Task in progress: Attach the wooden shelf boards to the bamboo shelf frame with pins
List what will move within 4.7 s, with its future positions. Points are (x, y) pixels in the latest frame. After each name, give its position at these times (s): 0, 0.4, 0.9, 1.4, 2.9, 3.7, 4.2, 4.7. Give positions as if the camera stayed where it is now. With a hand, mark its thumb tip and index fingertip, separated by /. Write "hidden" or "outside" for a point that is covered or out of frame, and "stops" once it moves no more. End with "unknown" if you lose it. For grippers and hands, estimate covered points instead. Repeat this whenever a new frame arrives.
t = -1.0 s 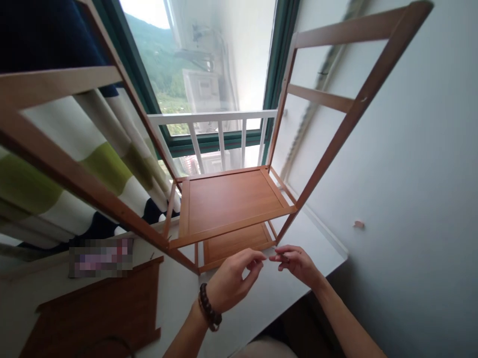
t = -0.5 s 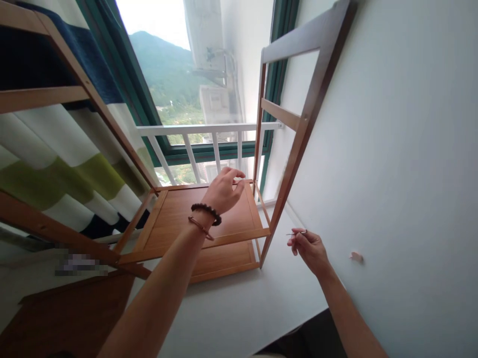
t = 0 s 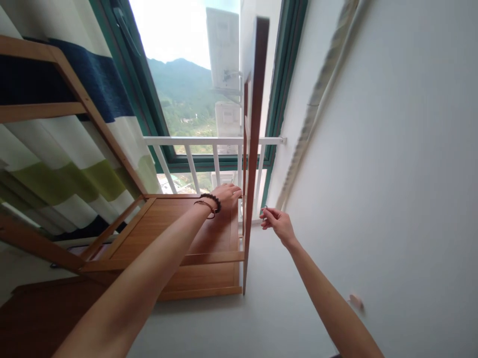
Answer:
wooden shelf board: (183, 227) (184, 230) (190, 232) (184, 239) (191, 231) stops
small metal hex key: (264, 212) (257, 200) (253, 198) (253, 199) (253, 196) (252, 189) (248, 197) (251, 198)
small metal screw pin: (261, 216) (253, 198) (248, 197) stops
right hand: (265, 212)/(262, 211) (259, 200)/(255, 203) (256, 198)/(251, 202) (255, 198)/(250, 202) (251, 193)/(250, 198) (251, 189)/(249, 193) (250, 194)/(248, 195) (251, 199)/(250, 206)

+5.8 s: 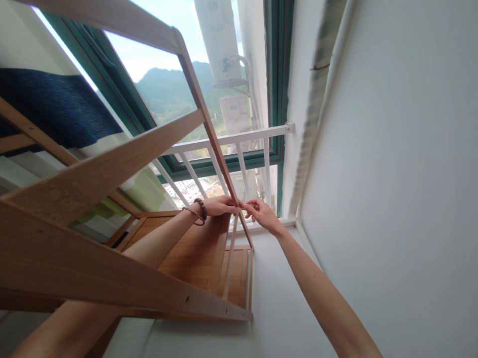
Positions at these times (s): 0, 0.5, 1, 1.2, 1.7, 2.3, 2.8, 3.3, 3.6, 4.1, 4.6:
wooden shelf board: (185, 249) (187, 249) (179, 256) (177, 256) (173, 259) stops
small metal hex key: (245, 207) (246, 209) (244, 211) (242, 210) (241, 211) (245, 202) (245, 212) (242, 217) (243, 203) (246, 209) (243, 211)
left hand: (241, 212)/(247, 210) (236, 214)/(233, 215) (237, 213)/(239, 210) (238, 213)/(239, 211) (237, 214)/(235, 216) stops
right hand: (245, 206)/(247, 207) (242, 204)/(246, 213) (247, 215)/(241, 206) (245, 212)/(238, 207) (243, 213)/(238, 207) (243, 203)/(247, 195) (249, 207)/(245, 210) (239, 217)/(242, 219) (243, 203)/(243, 202) (246, 204)/(244, 206) (249, 217)/(239, 214)

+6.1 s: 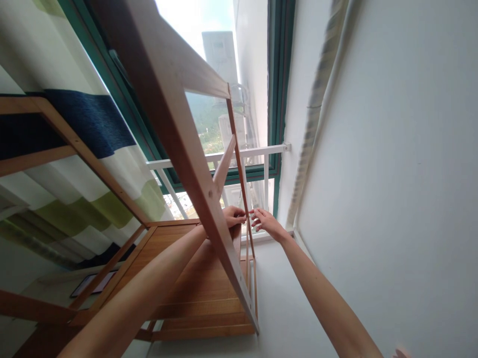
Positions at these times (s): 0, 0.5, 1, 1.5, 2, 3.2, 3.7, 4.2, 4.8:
left hand: (247, 219)/(244, 223) (247, 220)/(244, 225) (246, 220)/(244, 224) (247, 220)/(245, 223) (247, 219)/(246, 223) (240, 214)/(233, 223) (222, 220)/(217, 226) stops
right hand: (254, 211)/(250, 215) (258, 215)/(251, 231) (260, 208)/(250, 211) (255, 220)/(249, 215) (253, 217)/(251, 223) unknown

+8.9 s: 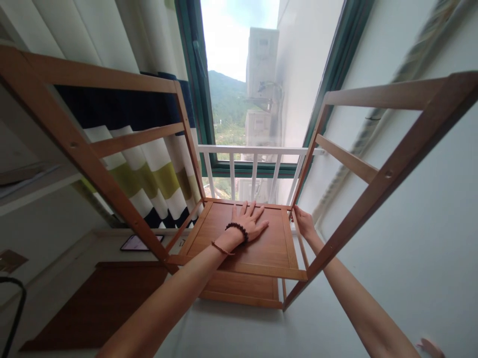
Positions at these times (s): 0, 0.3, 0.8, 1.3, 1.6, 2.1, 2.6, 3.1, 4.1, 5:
bamboo shelf frame: (240, 229) (240, 229) (240, 229) (240, 229) (240, 229) (240, 229) (244, 229) (242, 229) (244, 228) (255, 230)
wooden shelf board: (240, 235) (240, 235) (240, 235) (240, 235) (240, 235) (240, 235) (240, 235) (240, 235) (241, 235) (252, 237)
right hand: (296, 207)/(289, 214) (296, 206)/(290, 217) (296, 207)/(291, 214) (301, 217)/(302, 219) (307, 230)/(303, 234) (318, 254)/(313, 249) (315, 265)/(314, 263) (316, 273)/(313, 267) (216, 271)/(217, 288) (185, 278)/(191, 277)

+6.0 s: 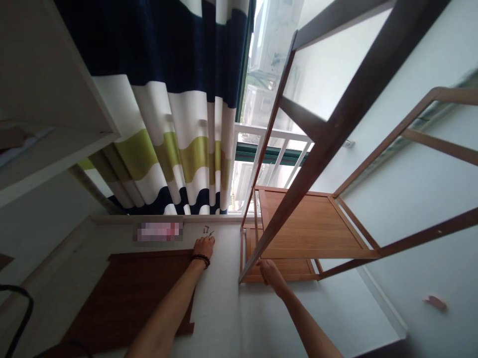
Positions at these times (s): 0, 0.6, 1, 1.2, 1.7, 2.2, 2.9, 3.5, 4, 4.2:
small metal screw pin: (208, 236) (243, 245) (253, 253) (256, 252) (257, 254) (258, 253) (261, 256) (265, 263) (268, 266) (267, 266)
left hand: (212, 243)/(214, 246) (237, 246)/(237, 243) (250, 256)/(251, 251) (253, 255)/(254, 251) (257, 260)/(258, 254) (257, 262)/(256, 256) (260, 264)/(257, 257) (265, 270)/(261, 265) (267, 274)/(264, 271) (266, 274)/(263, 271)

